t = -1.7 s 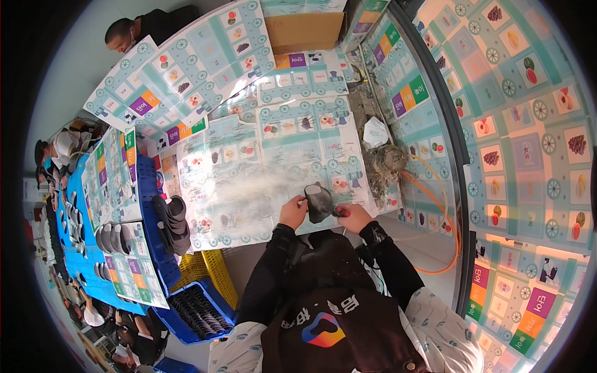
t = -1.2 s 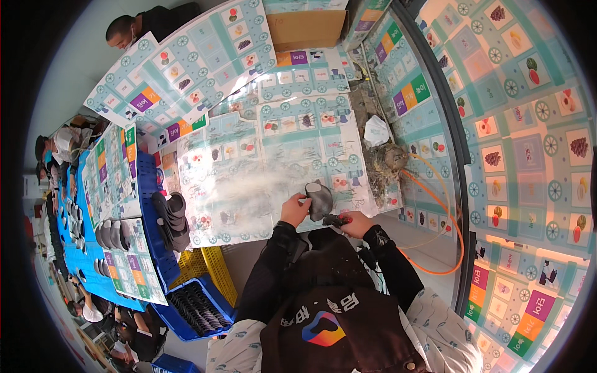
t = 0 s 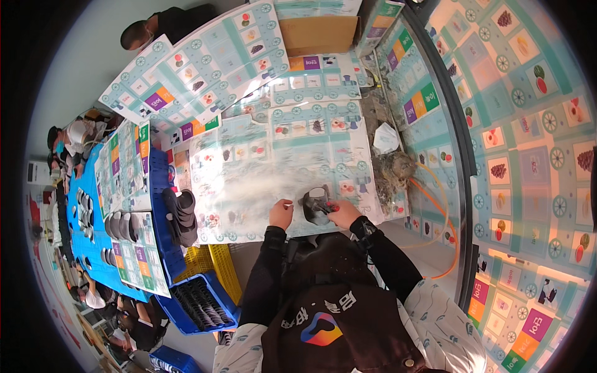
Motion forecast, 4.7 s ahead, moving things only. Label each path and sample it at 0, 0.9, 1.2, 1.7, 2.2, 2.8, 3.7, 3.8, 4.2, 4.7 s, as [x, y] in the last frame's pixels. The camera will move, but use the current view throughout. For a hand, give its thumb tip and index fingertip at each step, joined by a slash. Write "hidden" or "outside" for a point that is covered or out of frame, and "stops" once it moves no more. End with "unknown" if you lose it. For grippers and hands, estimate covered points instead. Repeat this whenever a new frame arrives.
spray gun with orange hose: [326, 206] [334, 210] [365, 193] [371, 196] [363, 199] [353, 202] [358, 207] [352, 207] [361, 208] [365, 197]
curved black shoe piece: [315, 206] [315, 206] [320, 205] [207, 228] [140, 232] stops
curved black shoe piece: [186, 200] [186, 200] [186, 200] [186, 200] [186, 200] [186, 200] [191, 195] [188, 200] [291, 206] [320, 217]
left hand: [292, 203]/[290, 201] [297, 202]/[295, 203] [310, 202]/[304, 203] [202, 225]/[198, 227] [136, 230]/[133, 229] [133, 219]/[131, 215] [189, 200]/[193, 207] [191, 206]/[195, 215] [286, 223]/[281, 223] [311, 216]/[306, 213]
right hand: [330, 211]/[328, 203] [339, 214]/[336, 208] [362, 202]/[363, 190] [368, 207]/[378, 191] [362, 194]/[364, 187] [341, 210]/[342, 204] [353, 228]/[355, 222] [342, 222]/[344, 216] [296, 205]/[303, 191] [363, 213]/[370, 195]

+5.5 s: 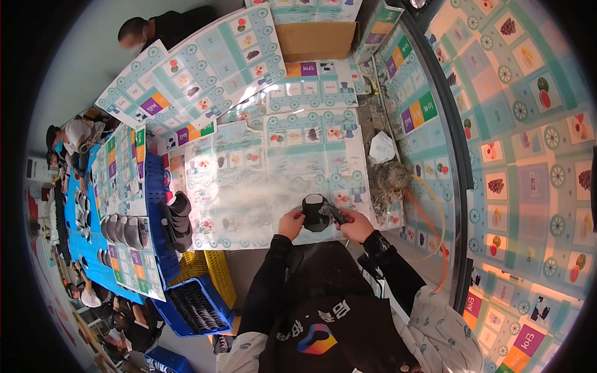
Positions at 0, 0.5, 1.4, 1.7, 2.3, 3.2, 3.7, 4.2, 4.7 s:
spray gun with orange hose: [335, 214] [341, 215] [340, 219] [339, 214] [337, 227] [346, 219] [333, 218] [327, 209] [321, 220]
left hand: [303, 214]/[301, 210] [300, 213]/[303, 210] [309, 211]/[307, 209] [310, 211]/[307, 208] [307, 210]/[305, 207] [317, 211]/[309, 207] [302, 208]/[298, 207] [280, 211]/[280, 211] [277, 213]/[277, 213]
right hand: [341, 225]/[337, 213] [344, 225]/[339, 214] [342, 221]/[343, 218] [342, 220]/[344, 216] [341, 228]/[341, 222] [350, 225]/[351, 220] [333, 223]/[332, 219] [327, 216]/[325, 209] [327, 222]/[324, 213]

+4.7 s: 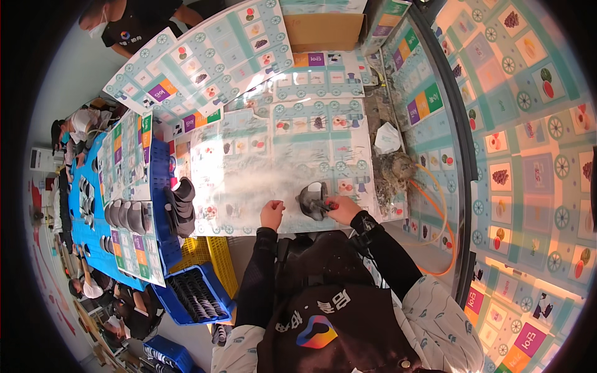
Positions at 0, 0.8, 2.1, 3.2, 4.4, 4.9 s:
spray gun with orange hose: [324, 206] [353, 198] hidden hidden hidden [364, 200]
curved black shoe piece: [312, 200] [319, 201] [118, 246] [115, 241] stops
left hand: [281, 201]/[281, 201] [306, 198]/[303, 199] [115, 245]/[112, 241] [125, 314]/[126, 324] [177, 331]/[184, 331] [188, 342]/[193, 341]
right hand: [330, 209]/[328, 201] [354, 208]/[352, 198] [286, 201]/[285, 195] [178, 209]/[176, 205] [182, 241]/[182, 242] [205, 210]/[208, 211]

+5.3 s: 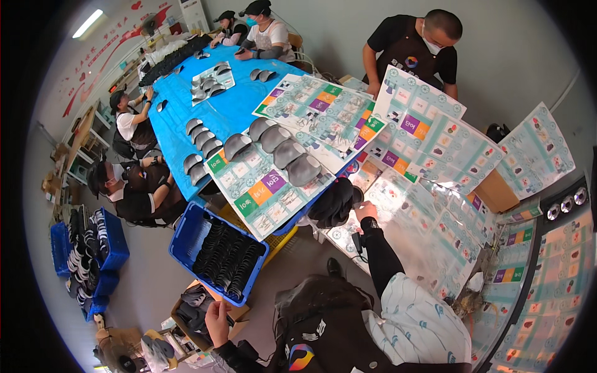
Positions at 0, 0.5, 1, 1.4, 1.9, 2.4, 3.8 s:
curved black shoe piece: [355, 197] [365, 189] [288, 209] [289, 256] [356, 280] [413, 283] [363, 281]
left hand: [222, 301]/[226, 303] [248, 285]/[247, 287] [306, 224]/[292, 206] [283, 262]/[278, 252] [347, 279]/[344, 269] [406, 277]/[403, 270] [358, 279]/[353, 277]
right hand: [356, 205]/[361, 202] [367, 191]/[369, 194] [309, 227]/[311, 223] [291, 259]/[294, 244] [362, 282]/[370, 272] [415, 292]/[421, 278] [433, 307]/[434, 308]

